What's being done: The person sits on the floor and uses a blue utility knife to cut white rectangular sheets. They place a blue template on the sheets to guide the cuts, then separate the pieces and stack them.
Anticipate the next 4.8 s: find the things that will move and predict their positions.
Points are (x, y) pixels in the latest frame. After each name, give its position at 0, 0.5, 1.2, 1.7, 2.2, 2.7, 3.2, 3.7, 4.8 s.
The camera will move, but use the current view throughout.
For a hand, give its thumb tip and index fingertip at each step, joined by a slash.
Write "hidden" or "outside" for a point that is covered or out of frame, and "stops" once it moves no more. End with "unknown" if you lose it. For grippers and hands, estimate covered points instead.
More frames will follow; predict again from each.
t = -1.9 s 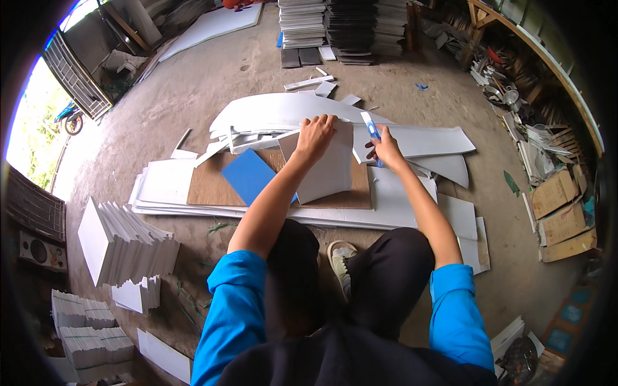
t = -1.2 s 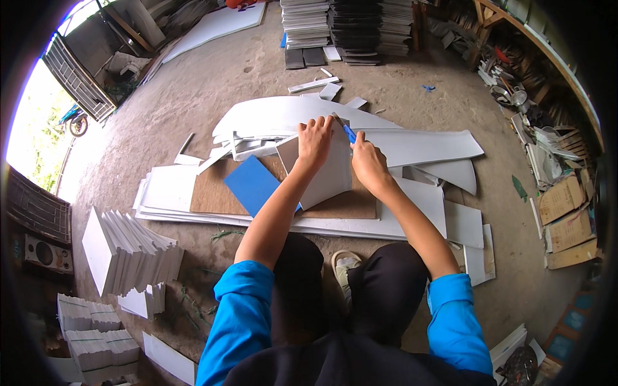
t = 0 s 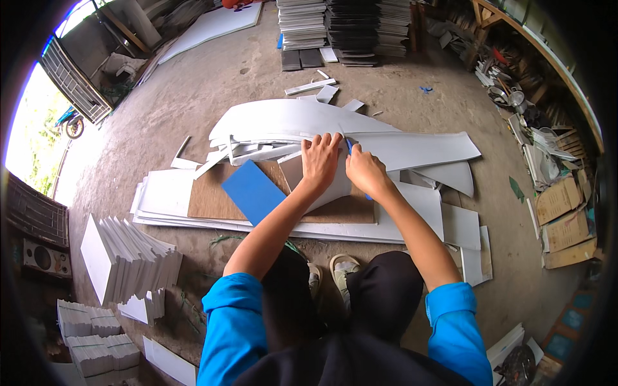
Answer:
blue utility knife: (350, 147) (354, 152) (352, 153) (352, 154) (351, 156) (354, 157) (353, 159) (352, 162) (347, 167)
left hand: (339, 149)/(338, 139) (341, 151)/(340, 140) (343, 146)/(336, 139) (349, 140)/(340, 133) (349, 141)/(339, 133) (351, 143)/(339, 134) (349, 148)/(336, 140) (351, 153)/(338, 146) (346, 151)/(338, 143)
right hand: (352, 159)/(360, 157) (353, 162)/(363, 161) (353, 165)/(356, 163) (352, 161)/(354, 166) (353, 167)/(357, 168) (349, 162)/(353, 159) (350, 169)/(355, 166) (352, 168)/(356, 163) (345, 172)/(351, 172)

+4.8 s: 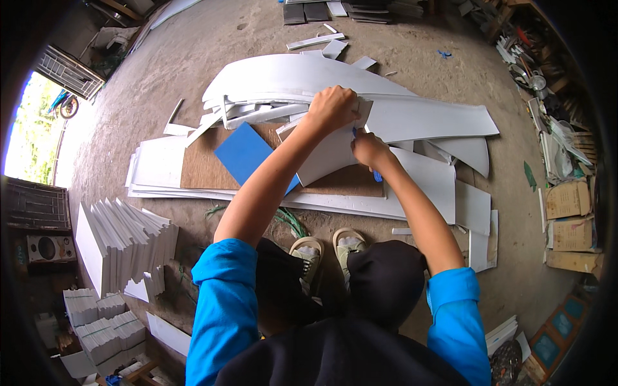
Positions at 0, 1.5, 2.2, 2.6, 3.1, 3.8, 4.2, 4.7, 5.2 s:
blue utility knife: (357, 137) (356, 164) (358, 170) (357, 180) (365, 174) (369, 170) stops
white rectangular foam panel: (330, 150) (329, 149) (334, 151) (329, 151) (301, 143) (205, 191) (91, 258) (91, 249) (88, 251)
left hand: (357, 118)/(347, 107) (360, 114)/(352, 106) (362, 121)/(354, 111) (357, 118)/(346, 108) (286, 101)/(271, 89) (170, 241)/(167, 225) (106, 311)/(101, 303) (93, 275)/(88, 275) (220, 199)/(214, 186)
right hand: (354, 140)/(360, 140) (351, 166)/(357, 161) (354, 170)/(356, 166) (353, 184)/(359, 179) (364, 176)/(370, 170) (264, 189)/(262, 173) (147, 250)/(138, 225) (107, 247)/(97, 232) (257, 166)/(255, 161)

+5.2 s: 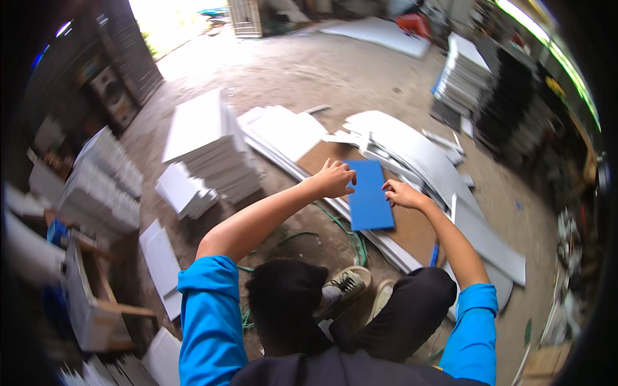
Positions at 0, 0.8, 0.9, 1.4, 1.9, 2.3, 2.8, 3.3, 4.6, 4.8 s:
blue utility knife: (435, 254) (439, 258) (444, 267) (455, 294) stops
blue rectangular template: (370, 195) (370, 195) (370, 195) (370, 195) (370, 195) (363, 197) (349, 177) (415, 225) (422, 227) (421, 227)
long white foam sheet: (491, 246) (491, 246) (491, 246) (481, 236) (453, 244) (456, 249) stops
left hand: (352, 192)/(352, 181) (422, 223)/(422, 217) (437, 224)/(434, 215) (454, 226)/(451, 212) (395, 213)/(396, 203) (347, 225)/(334, 218) (320, 193)/(320, 193) (392, 192)/(386, 195) (390, 219)/(394, 209) (388, 221)/(392, 210)
right hand: (386, 193)/(384, 189) (432, 265)/(445, 252) (437, 276)/(451, 265) (448, 301)/(463, 295) (448, 280)/(460, 272) (412, 255)/(418, 243) (415, 243)/(416, 233) (452, 239)/(460, 236) (451, 249)/(462, 242) (450, 249)/(461, 241)

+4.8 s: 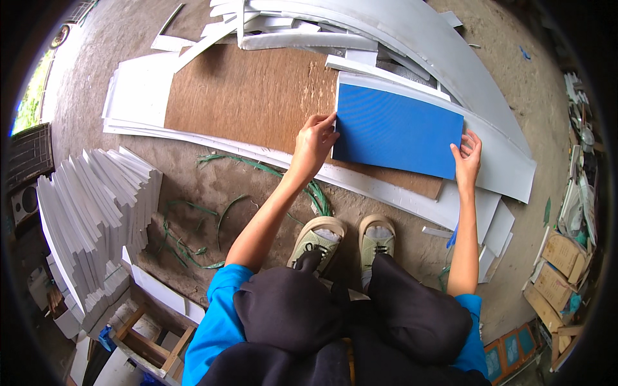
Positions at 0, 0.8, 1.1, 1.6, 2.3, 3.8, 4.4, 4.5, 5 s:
blue rectangular template: (398, 131) (405, 134) (402, 132) (399, 131) (404, 133) (327, 127) (335, 124) (332, 127) (334, 129)
left hand: (336, 136)/(336, 114) (349, 163)/(355, 122) (340, 161)/(345, 121) (337, 160)/(343, 121) (357, 146)/(337, 112) (273, 165)/(264, 154) (272, 143)/(255, 123) (310, 133)/(304, 104) (368, 153)/(381, 125)
right hand: (452, 145)/(468, 131) (448, 143)/(462, 127) (446, 143)/(459, 126) (443, 142)/(455, 126) (447, 144)/(457, 129) (404, 132)/(415, 111) (402, 132)/(414, 111) (399, 132)/(413, 110) (390, 135)/(405, 114)

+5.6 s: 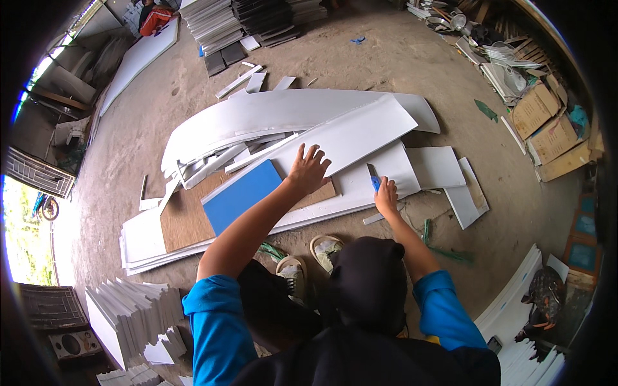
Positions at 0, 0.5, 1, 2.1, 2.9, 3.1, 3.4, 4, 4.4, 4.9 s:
blue utility knife: (377, 183) (326, 131) (215, 176) (264, 155) (271, 157) (271, 159) (270, 159) (268, 158) (280, 174) (301, 204)
long white foam sheet: (326, 151) (326, 151) (326, 151) (326, 151) (326, 151) (326, 151) (326, 151) (326, 151) (326, 151) (309, 167)
left hand: (327, 181)/(327, 162) (296, 131)/(298, 127) (237, 143)/(239, 148) (246, 151)/(243, 150) (274, 165)/(264, 155) (273, 165)/(265, 156) (271, 163)/(264, 159) (270, 162)/(266, 158) (269, 161)/(265, 159) (268, 162)/(260, 162)
right hand: (377, 193)/(385, 178) (341, 136)/(339, 100) (251, 151)/(265, 162) (279, 152)/(286, 154) (285, 170)/(290, 159) (283, 173)/(288, 160) (283, 173)/(287, 162) (281, 170)/(284, 161) (291, 181)/(293, 177) (312, 214)/(312, 210)

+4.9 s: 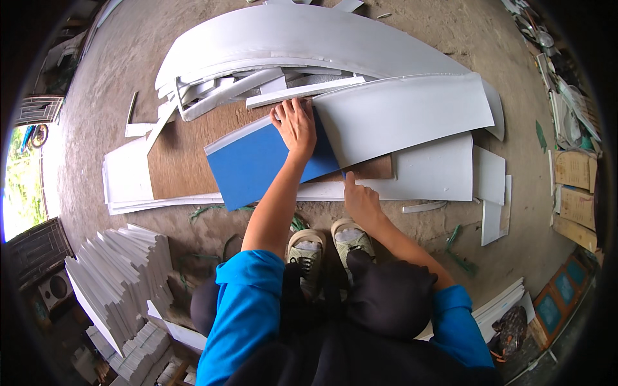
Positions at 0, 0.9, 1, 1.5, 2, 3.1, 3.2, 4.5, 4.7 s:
blue utility knife: (346, 179) (318, 110) (317, 110) (336, 151) (350, 187) (324, 128) (326, 130) (311, 108) (309, 107)
long white foam sheet: (361, 124) (360, 122) (357, 122) (357, 122) (355, 106) (351, 112) stops
left hand: (308, 103)/(296, 101) (307, 107)/(300, 106) (306, 106)/(298, 106) (306, 108)/(299, 105) (292, 99)/(284, 100) stops
right hand: (351, 189)/(353, 183) (321, 119)/(326, 112) (320, 121)/(325, 114) (339, 156)/(340, 153) (353, 193)/(358, 189) (327, 132)/(329, 129) (329, 135)/(331, 132) (315, 114)/(322, 112) (313, 114)/(319, 111)

